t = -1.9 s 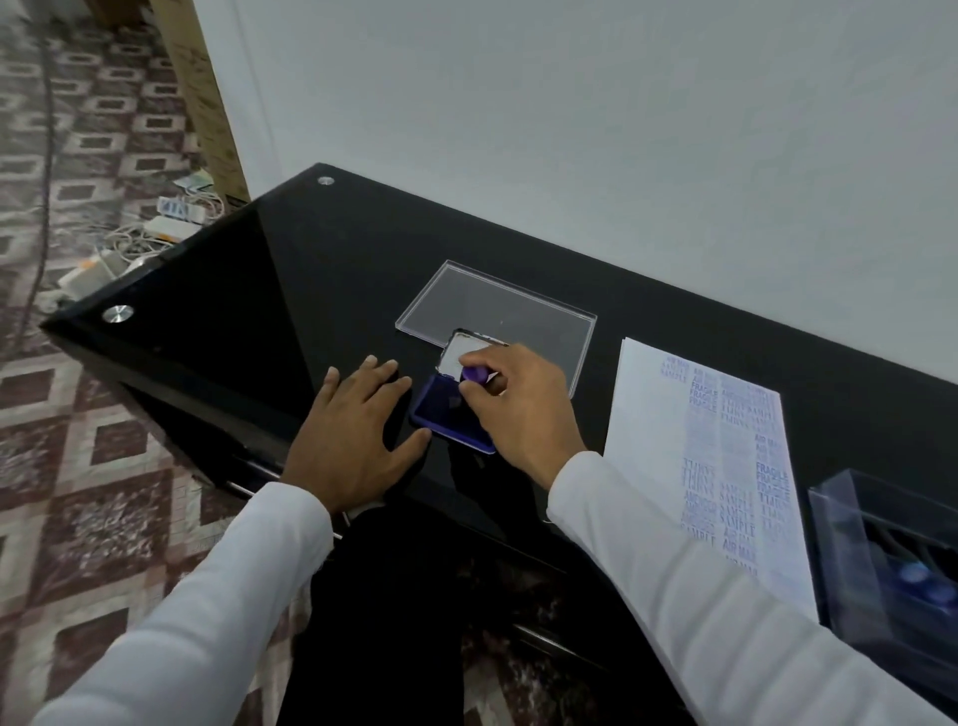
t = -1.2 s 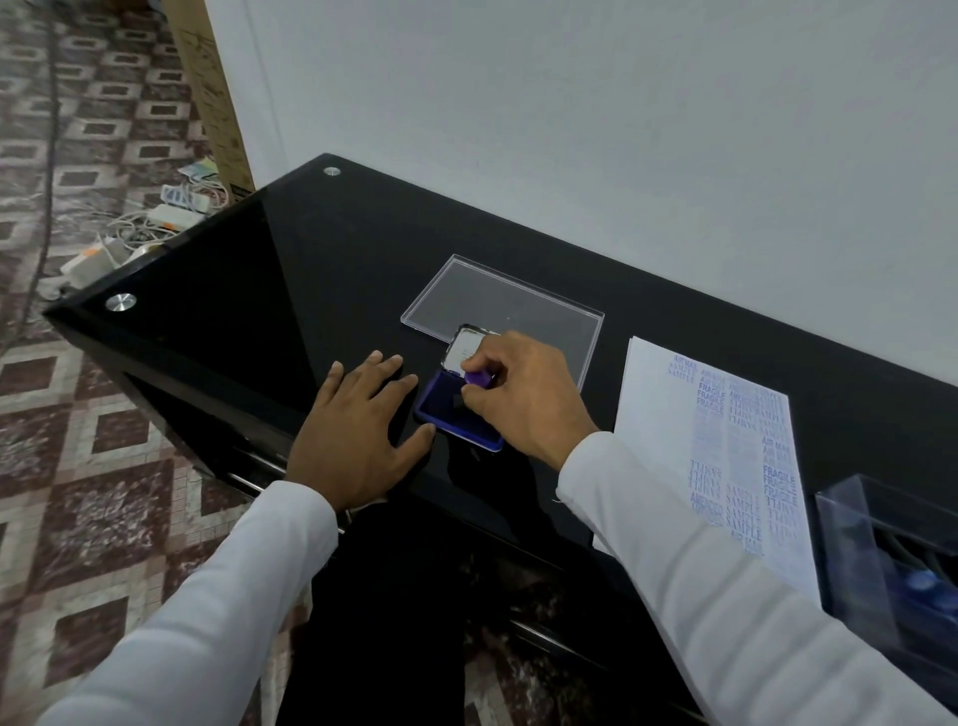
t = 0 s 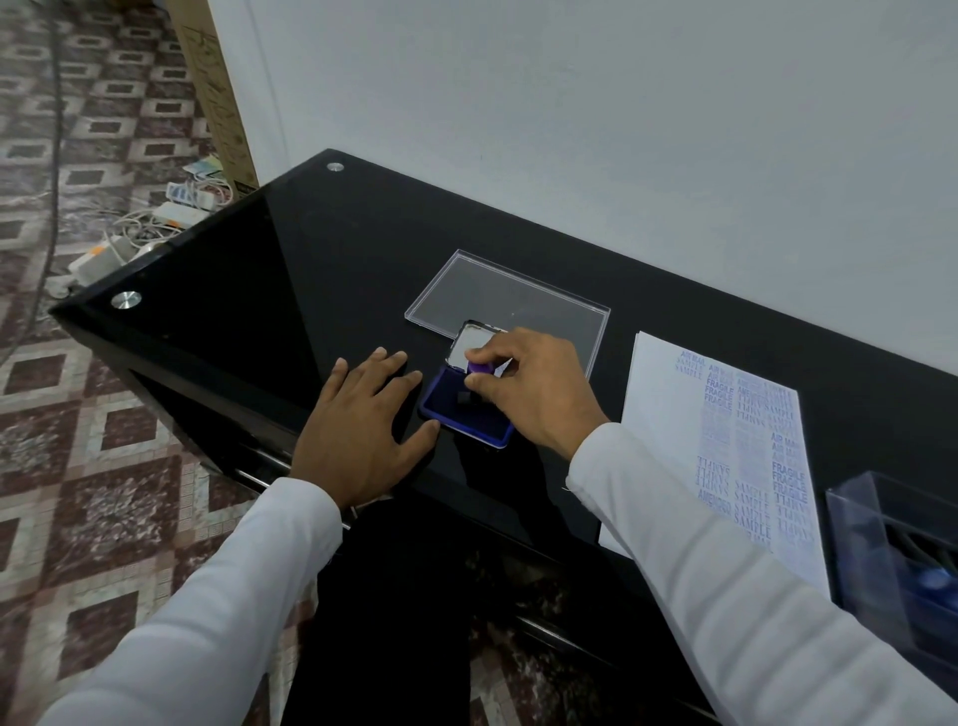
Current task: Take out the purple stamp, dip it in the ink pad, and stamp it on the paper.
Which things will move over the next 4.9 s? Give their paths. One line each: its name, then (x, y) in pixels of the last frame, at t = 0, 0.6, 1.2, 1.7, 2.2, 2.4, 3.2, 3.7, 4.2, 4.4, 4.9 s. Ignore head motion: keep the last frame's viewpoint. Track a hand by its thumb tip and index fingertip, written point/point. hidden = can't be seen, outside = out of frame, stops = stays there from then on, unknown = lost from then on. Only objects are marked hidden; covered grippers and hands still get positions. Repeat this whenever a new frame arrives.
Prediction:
right hand: (469, 374)/(471, 349) (472, 368)/(473, 343) (470, 373)/(470, 349) (469, 379)/(471, 360) (470, 370)/(471, 345) (469, 378)/(472, 354) (470, 378)/(470, 353) (468, 383)/(471, 365) (470, 375)/(471, 350) (467, 386)/(473, 370) (471, 374)/(472, 350)

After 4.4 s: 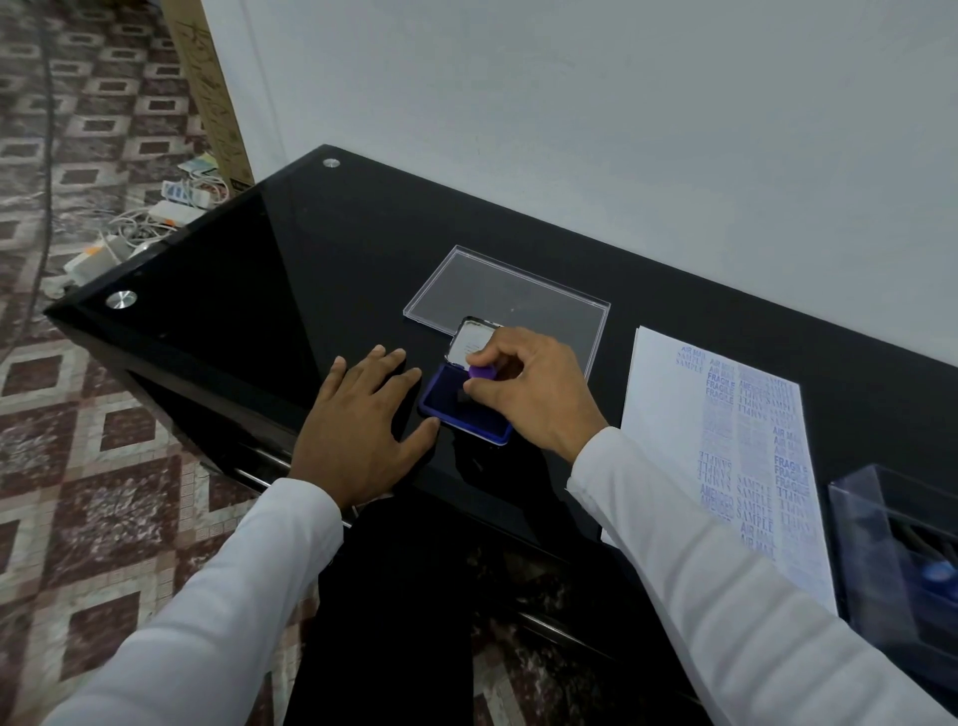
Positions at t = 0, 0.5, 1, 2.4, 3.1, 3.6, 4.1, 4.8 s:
purple-topped rubber stamp: (477, 379) (475, 373) (549, 359) (718, 352) (708, 353) stops
left hand: (435, 416)/(416, 367) (436, 415)/(415, 364) (491, 398)/(468, 348) (672, 380)/(653, 347) stops
right hand: (466, 383)/(472, 367) (471, 371)/(471, 347) (545, 352)/(548, 326) (719, 337)/(723, 320) (706, 339)/(709, 323) stops

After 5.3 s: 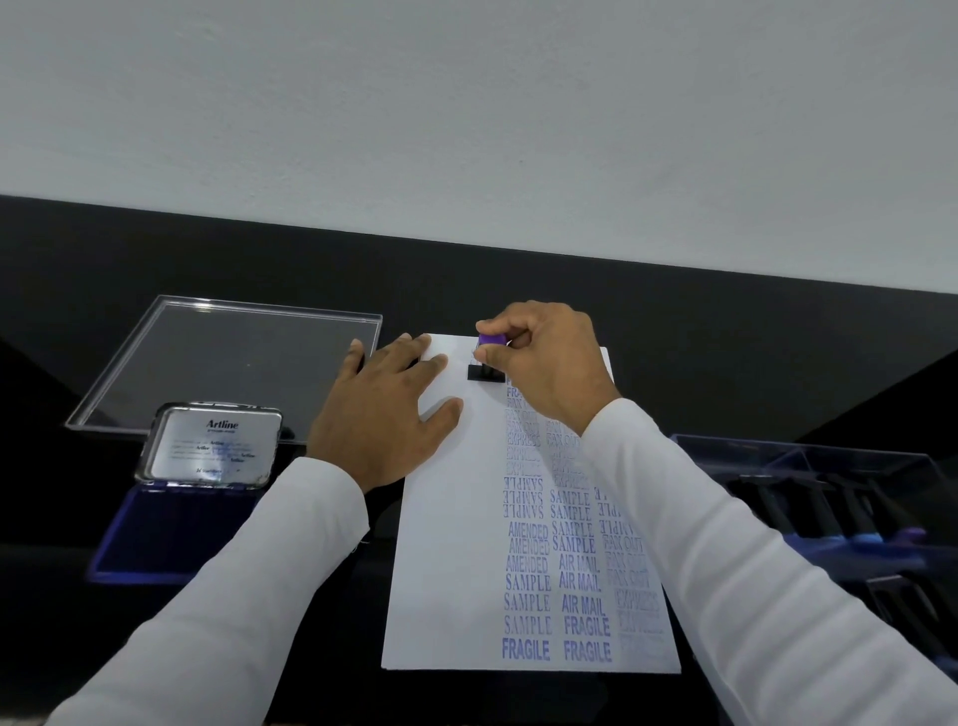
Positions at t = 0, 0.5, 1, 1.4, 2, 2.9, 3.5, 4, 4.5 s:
purple-topped rubber stamp: (489, 356) (489, 354) (489, 359) (488, 355) (489, 358) (489, 358) (490, 358) (492, 351) (534, 354)
right hand: (475, 346)/(479, 328) (477, 343)/(480, 327) (476, 349)/(480, 335) (476, 342)/(481, 329) (477, 342)/(480, 330) (478, 343)/(481, 332) (477, 345)/(482, 335) (486, 341)/(489, 315) (536, 333)/(544, 316)

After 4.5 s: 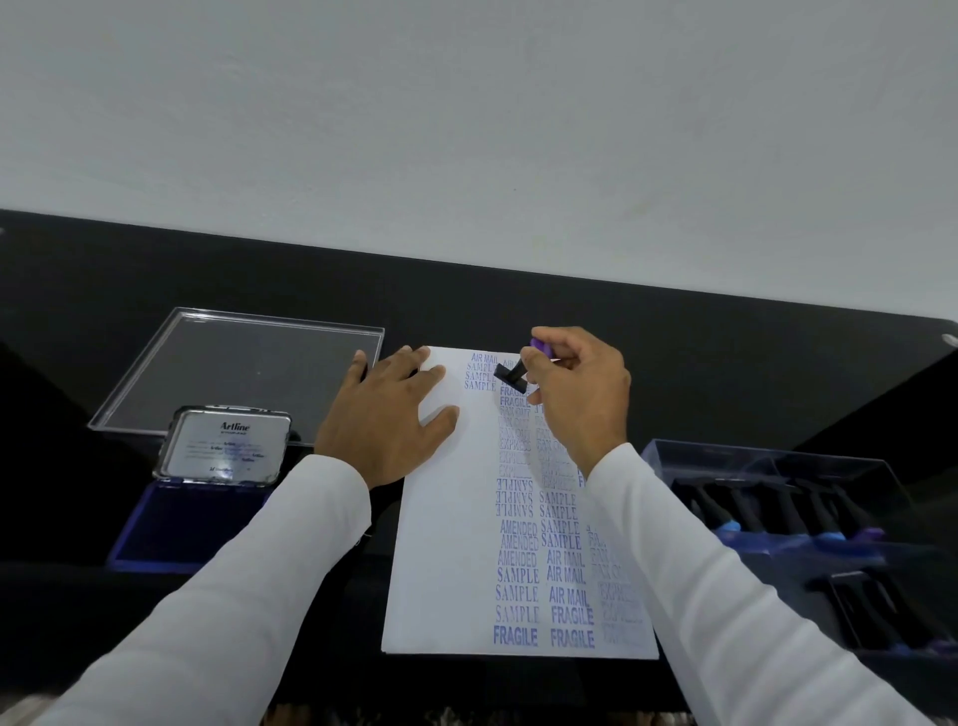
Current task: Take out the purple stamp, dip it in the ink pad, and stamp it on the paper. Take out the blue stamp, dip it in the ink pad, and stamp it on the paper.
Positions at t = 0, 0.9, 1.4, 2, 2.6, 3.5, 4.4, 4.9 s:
purple-topped rubber stamp: (525, 364) (691, 447) (752, 510) (708, 521) (715, 548) (715, 548) (715, 548) hidden
blue-topped rubber stamp: (868, 614) (868, 614) (868, 614) (868, 614) (868, 614) hidden (867, 581) (849, 544)
left hand: (455, 404)/(441, 362) (587, 475)/(562, 420) (632, 527)/(608, 477) (628, 529)/(605, 485) (646, 518)/(631, 473) (864, 616)/(841, 554) (863, 618)/(836, 549) (826, 598)/(805, 537)
right hand: (528, 345)/(535, 330) (690, 429)/(692, 415) (718, 496)/(727, 481) (698, 499)/(697, 518) (760, 508)/(740, 506) (905, 609)/(911, 636) (887, 607)/(871, 580) (890, 577)/(874, 540)

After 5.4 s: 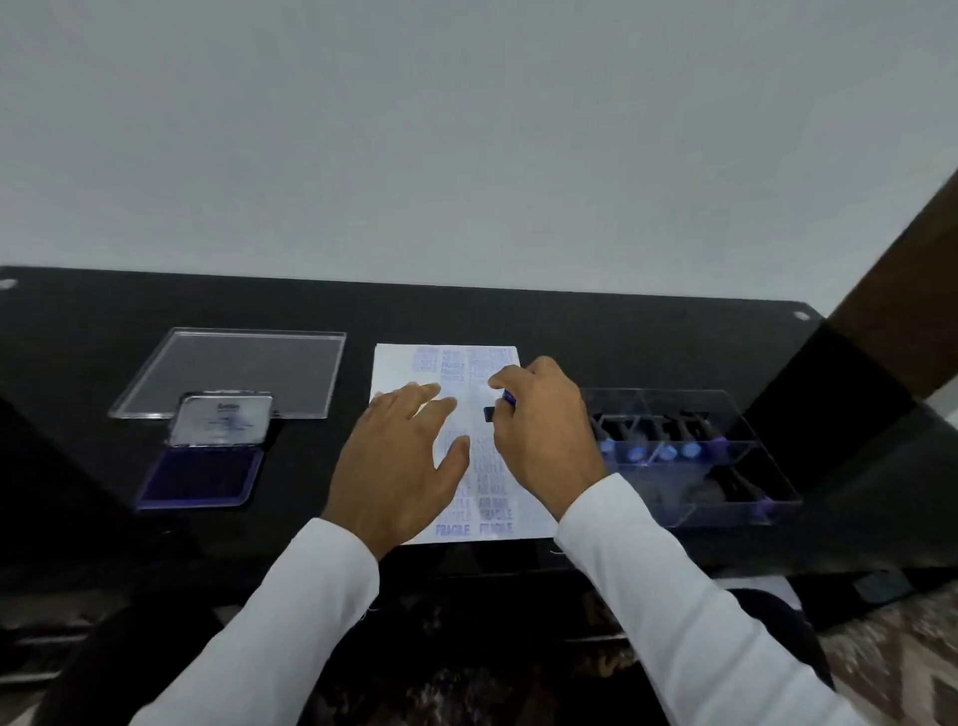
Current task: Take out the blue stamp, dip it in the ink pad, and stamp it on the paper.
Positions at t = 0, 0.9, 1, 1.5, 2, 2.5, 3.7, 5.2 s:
blue-topped rubber stamp: (501, 406) (183, 445) (177, 450) stops
left hand: (469, 433)/(451, 398) (158, 494)/(130, 451) (160, 500)/(129, 455) (159, 508)/(143, 471) stops
right hand: (501, 394)/(494, 372) (190, 442)/(170, 421) (181, 448)/(165, 424) (166, 452)/(161, 434) (164, 451)/(161, 442) (163, 443)/(157, 430) (173, 456)/(163, 444) (171, 456)/(164, 441)

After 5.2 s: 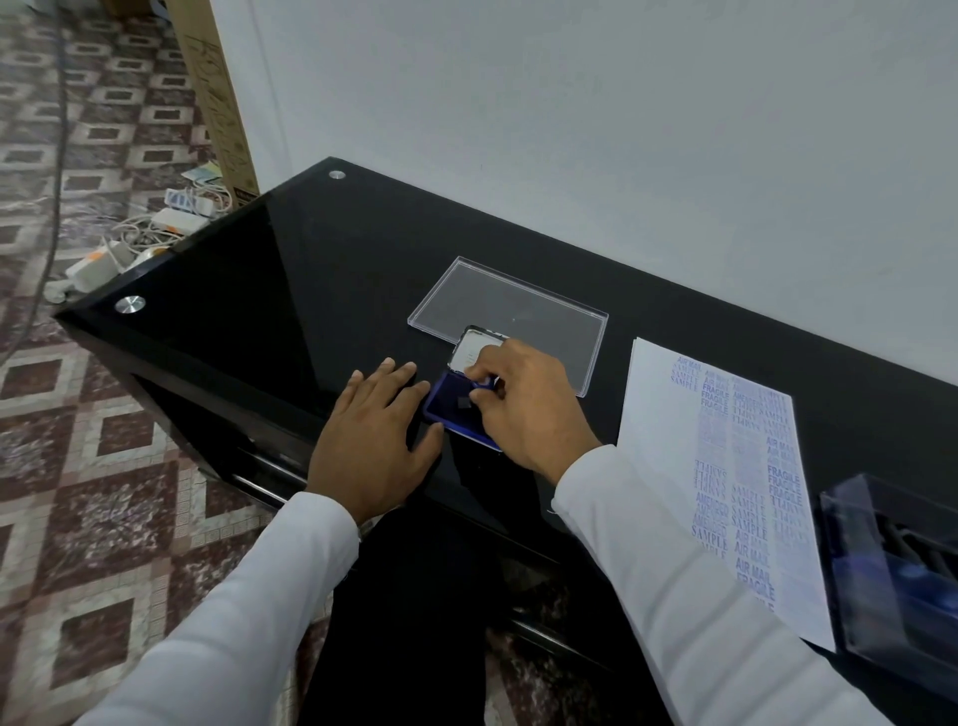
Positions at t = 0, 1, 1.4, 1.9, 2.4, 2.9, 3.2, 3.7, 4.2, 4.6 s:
blue-topped rubber stamp: (479, 389) (479, 389) (476, 387) (476, 387) (479, 389) (476, 386) (524, 377) (703, 399) (718, 372) (703, 374)
left hand: (439, 423)/(424, 385) (439, 424)/(424, 384) (439, 423)/(423, 383) (439, 423)/(425, 384) (439, 424)/(425, 382) (440, 421)/(426, 376) (481, 414)/(464, 360) (643, 416)/(634, 371) (667, 385)/(658, 352) (665, 394)/(648, 368)
right hand: (475, 389)/(469, 371) (476, 388)/(467, 371) (481, 377)/(468, 361) (478, 380)/(470, 359) (476, 386)/(468, 368) (480, 382)/(472, 359) (529, 375)/(523, 350) (703, 390)/(701, 368) (719, 363)/(716, 346) (704, 364)/(702, 348)

